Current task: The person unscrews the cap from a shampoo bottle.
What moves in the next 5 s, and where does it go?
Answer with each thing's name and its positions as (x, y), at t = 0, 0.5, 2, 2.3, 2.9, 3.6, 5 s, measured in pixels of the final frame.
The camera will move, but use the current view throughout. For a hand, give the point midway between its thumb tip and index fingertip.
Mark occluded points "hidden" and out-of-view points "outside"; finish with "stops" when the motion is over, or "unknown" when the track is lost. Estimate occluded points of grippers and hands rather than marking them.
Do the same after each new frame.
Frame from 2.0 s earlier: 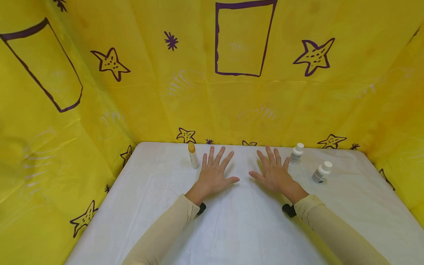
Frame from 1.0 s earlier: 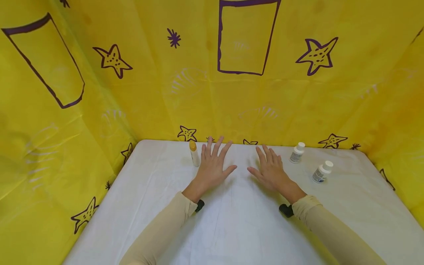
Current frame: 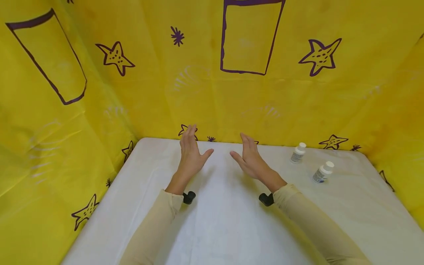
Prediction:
small white shampoo bottle: hidden hidden hidden hidden (221, 154) (245, 161) (254, 159)
yellow bottle cap: (194, 145) (194, 145) (202, 144) (209, 144) (226, 143) (249, 148) (263, 150)
left hand: (202, 138) (192, 141) (201, 153) (207, 153) (225, 154) (249, 164) (259, 162)
right hand: (234, 143) (216, 138) (199, 148) (206, 146) (221, 143) (246, 148) (260, 153)

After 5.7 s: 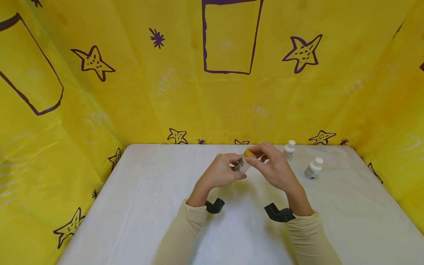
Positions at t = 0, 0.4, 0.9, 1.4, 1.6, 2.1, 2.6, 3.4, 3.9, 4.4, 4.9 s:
yellow bottle cap: (249, 154) (245, 159) (249, 156) (254, 154) (251, 153) (253, 149) (254, 153) (253, 152) (256, 154) (253, 155) (258, 156)
left hand: (246, 171) (243, 172) (249, 170) (251, 172) (249, 172) (250, 167) (248, 170) (251, 172) (252, 175) (250, 174) (253, 176)
right hand: (246, 157) (245, 158) (251, 150) (249, 154) (249, 152) (254, 147) (254, 151) (252, 150) (250, 154) (249, 154) (253, 155)

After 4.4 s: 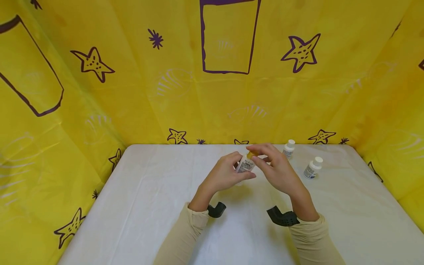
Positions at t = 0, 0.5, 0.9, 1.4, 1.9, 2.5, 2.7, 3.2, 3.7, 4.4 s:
small white shampoo bottle: (246, 165) (248, 167) (248, 167) (250, 168) (249, 168) (227, 147) (210, 140) (194, 138) (184, 142) (184, 147)
yellow bottle cap: (252, 155) (257, 155) (254, 154) (258, 157) (258, 151) (249, 150) (240, 150) (219, 148) (210, 151) (205, 155)
left hand: (249, 174) (252, 176) (252, 175) (251, 179) (252, 175) (229, 147) (213, 139) (195, 136) (187, 141) (186, 147)
right hand: (248, 153) (252, 154) (252, 152) (252, 156) (255, 152) (247, 150) (238, 151) (217, 149) (206, 149) (201, 156)

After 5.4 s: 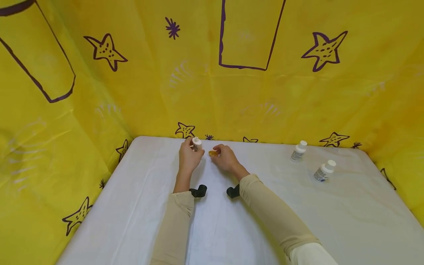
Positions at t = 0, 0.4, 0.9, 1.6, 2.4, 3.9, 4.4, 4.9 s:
white pill bottle with white cap: (325, 171) (325, 171) (325, 171) (325, 171) (325, 171) (326, 171) (309, 167) (292, 165)
left hand: (196, 144) (196, 135) (220, 134) (263, 150) (301, 160) (330, 174) (319, 173) (300, 170)
right hand: (210, 154) (218, 151) (248, 147) (291, 144) (329, 151) (327, 167) (310, 162) (294, 160)

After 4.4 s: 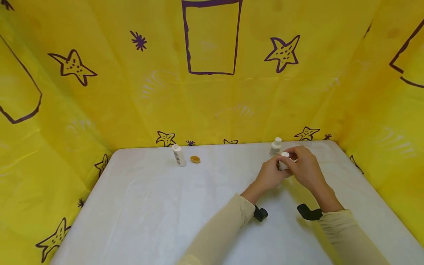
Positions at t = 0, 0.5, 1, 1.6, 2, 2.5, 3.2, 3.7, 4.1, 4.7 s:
white pill bottle with white cap: (282, 162) (265, 162) (250, 160) (239, 155) (240, 156) (240, 155) (237, 156) stops
left hand: (291, 167) (274, 165) (255, 163) (244, 157) (246, 160) (248, 161) (246, 162) stops
right hand: (282, 157) (267, 157) (252, 156) (240, 150) (240, 152) (240, 149) (236, 151) (236, 148) (237, 149) (236, 153)

